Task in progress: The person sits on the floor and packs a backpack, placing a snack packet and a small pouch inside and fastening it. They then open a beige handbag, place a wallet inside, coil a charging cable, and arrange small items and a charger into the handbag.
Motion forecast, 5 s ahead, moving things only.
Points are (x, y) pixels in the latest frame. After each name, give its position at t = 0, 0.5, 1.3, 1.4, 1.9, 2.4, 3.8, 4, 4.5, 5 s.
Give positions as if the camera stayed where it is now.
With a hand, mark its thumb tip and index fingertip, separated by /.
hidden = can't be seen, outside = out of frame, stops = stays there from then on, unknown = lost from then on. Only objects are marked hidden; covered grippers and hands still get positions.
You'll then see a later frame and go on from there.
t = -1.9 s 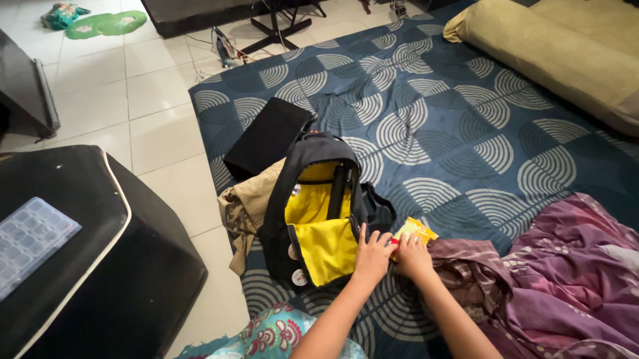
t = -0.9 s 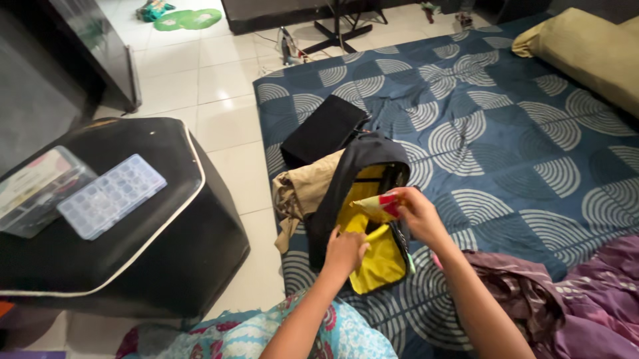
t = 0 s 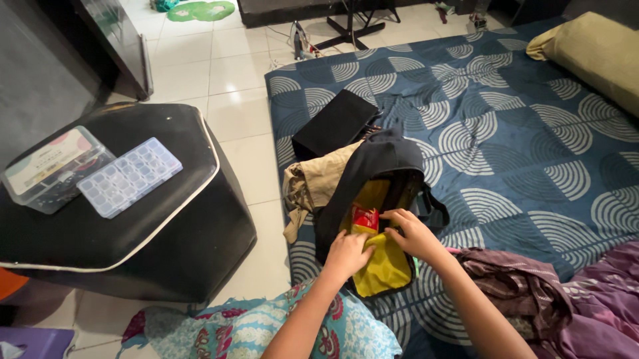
black backpack with yellow lining: (371, 209) (372, 202) (374, 201) (374, 201) (370, 204) (370, 201) (368, 223) (367, 223) (367, 215) (369, 202)
brown patterned cloth: (514, 289) (514, 289) (490, 281) (488, 283) (502, 243) (437, 183) hidden hidden hidden hidden
small leopard-print pouch with pink strap: hidden hidden (496, 302) (496, 302) (496, 302) (496, 302) (496, 302) (496, 302) (496, 302) (486, 291)
left hand: (374, 247)/(370, 237) (395, 234)/(396, 216) (455, 265)/(461, 248) (454, 266)/(460, 249) (417, 244)/(419, 226) (378, 235)/(370, 207) (351, 255)/(345, 230) (350, 254)/(345, 229) (370, 252)/(369, 234) (454, 278)/(458, 264)
right hand: (387, 231)/(383, 217) (406, 232)/(403, 214) (490, 293)/(505, 242) (494, 298)/(508, 249) (517, 257)/(521, 251) (442, 202)/(445, 184) (347, 254)/(347, 244) (352, 246)/(353, 230) (397, 252)/(396, 239) (465, 285)/(500, 249)

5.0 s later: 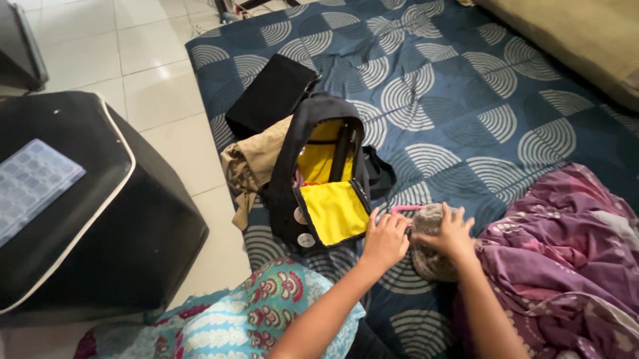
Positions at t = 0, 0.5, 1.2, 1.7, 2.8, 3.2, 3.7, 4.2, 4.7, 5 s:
small leopard-print pouch with pink strap: (435, 242) (438, 242) (383, 229) (371, 216) (398, 250) (396, 240) (404, 235) (403, 227) stops
wide white plastic clip with hook: hidden hidden hidden hidden hidden hidden (387, 239) (392, 235) (424, 226) (443, 228)
small green plastic clip: hidden hidden hidden hidden hidden hidden (398, 241) (414, 239) (434, 238) (450, 223)
left hand: (406, 236)/(409, 222) (397, 234)/(399, 219) (375, 215)/(372, 200) (354, 203)/(353, 192) (385, 226)/(375, 218) (376, 221)/(373, 213) (371, 239)/(368, 214) (378, 250)/(385, 224) (381, 247)/(380, 224) (383, 245)/(382, 224)
right hand: (418, 239)/(446, 200) (448, 226)/(451, 215) (401, 222)/(402, 199) (387, 264)/(394, 220) (421, 197)/(421, 196) (406, 249)/(420, 214) (432, 236)/(443, 216) (395, 252)/(398, 231) (439, 225)/(433, 221) (455, 226)/(456, 221)

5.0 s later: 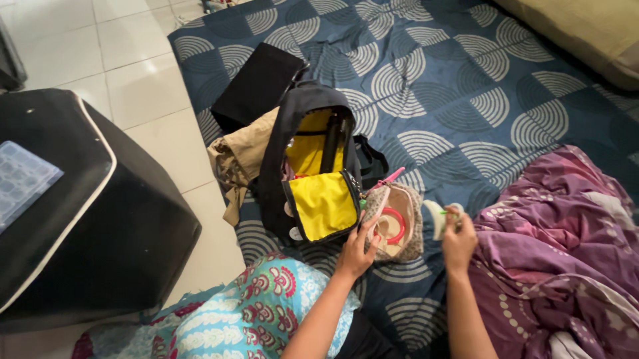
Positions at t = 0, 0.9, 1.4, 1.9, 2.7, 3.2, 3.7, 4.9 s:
red plastic ring: (391, 225) (390, 235) (454, 222) (453, 229) (457, 216) (413, 211) (392, 208) (392, 208)
small green plastic clip: (444, 212) (430, 217) (430, 217) (430, 217) (430, 217) (430, 217) (430, 217) hidden
slim white plastic hook: (385, 228) (392, 218) (466, 226) (451, 231) (457, 227) (457, 227) (448, 231) (394, 235)
left hand: (377, 237)/(376, 216) (372, 237)/(374, 218) (398, 245)/(397, 223) (402, 243)/(405, 225) (385, 234)/(385, 216) stops
right hand: (449, 215)/(449, 210) (389, 218)/(398, 208) (461, 218)/(455, 217) (453, 236)/(464, 220) (464, 221)/(469, 210) (410, 216)/(422, 198) (453, 226)/(458, 209) (401, 215)/(401, 209)

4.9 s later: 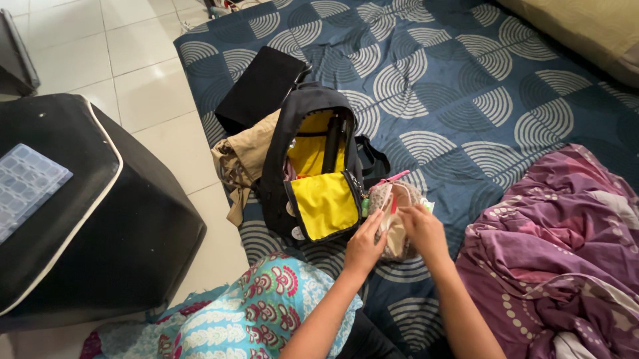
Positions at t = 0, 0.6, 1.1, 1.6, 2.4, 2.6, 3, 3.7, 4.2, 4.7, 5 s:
small leopard-print pouch with pink strap: (396, 219) (397, 221) (397, 221) (397, 222) (398, 222) (397, 221) (397, 222) (398, 220) (401, 220) (392, 244) (392, 247)
wide white plastic clip with hook: (427, 205) (427, 205) (427, 205) (427, 201) (426, 196) (429, 202) (412, 200) hidden hidden hidden hidden
small green plastic clip: hidden (428, 212) (439, 199) (415, 203) (393, 216) (393, 216) (393, 216) hidden hidden hidden hidden
left hand: (386, 232)/(382, 213) (384, 233)/(381, 213) (384, 232)/(380, 213) (386, 233)/(381, 214) (385, 232)/(381, 213) (384, 233)/(384, 214) (383, 232)/(384, 214) (388, 238)/(387, 219) (392, 226)/(394, 216) (396, 200)/(393, 197) (400, 200)/(397, 197)
right hand: (403, 214)/(403, 208) (424, 218)/(432, 207) (445, 203)/(447, 194) (423, 204)/(423, 194) (424, 204)/(430, 197) (434, 196)/(438, 196) (429, 192)/(426, 192) (399, 225)/(396, 214) (410, 199)/(410, 183) (410, 229)/(407, 206) (415, 217)/(409, 206)

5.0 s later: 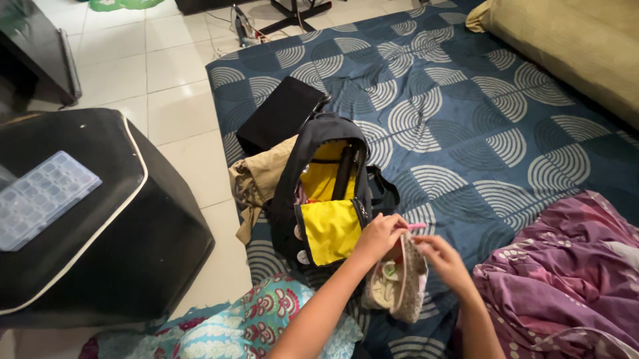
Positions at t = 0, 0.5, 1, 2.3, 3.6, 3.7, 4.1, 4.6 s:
black backpack with yellow lining: (319, 191) (319, 191) (319, 191) (322, 193) (318, 209) (318, 208) (325, 206) (315, 213)
small leopard-print pouch with pink strap: (396, 277) (399, 280) (408, 262) (411, 219) (318, 202) (317, 201) (307, 220) (297, 227)
left hand: (406, 230)/(403, 227) (405, 241)/(403, 235) (399, 273)/(394, 265) (347, 214)/(335, 193) (321, 248)/(316, 238) (308, 237)/(303, 224) (277, 222)/(273, 201) (274, 219)/(269, 210)
right hand: (420, 248)/(415, 236) (409, 237)/(402, 234) (424, 217)/(417, 218) (441, 208)/(436, 195) (337, 202)/(347, 177) (335, 209)/(344, 180) (327, 236)/(328, 209) (360, 252)/(326, 241)

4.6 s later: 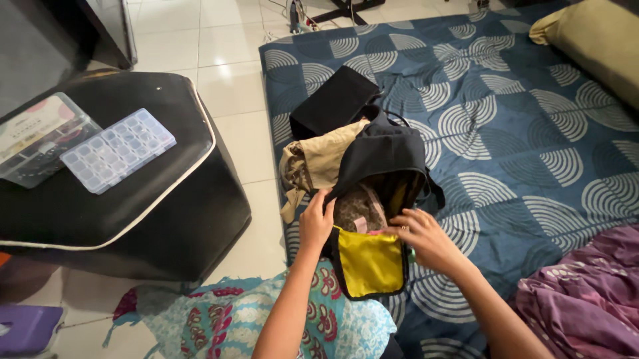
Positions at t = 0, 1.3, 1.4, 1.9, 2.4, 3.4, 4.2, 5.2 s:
left hand: (333, 198)/(329, 189) (325, 203)/(326, 190) (325, 203)/(325, 191) (336, 213)/(338, 200) (334, 220)/(337, 222) (325, 214)/(335, 208) (410, 192)/(408, 187) (358, 190)/(355, 186)
right hand: (412, 244)/(382, 226) (407, 244)/(412, 246) (414, 237)/(413, 240) (419, 226)/(419, 224) (411, 219)/(413, 213) (434, 174)/(435, 184) (430, 198)/(416, 189) (386, 198)/(387, 188)

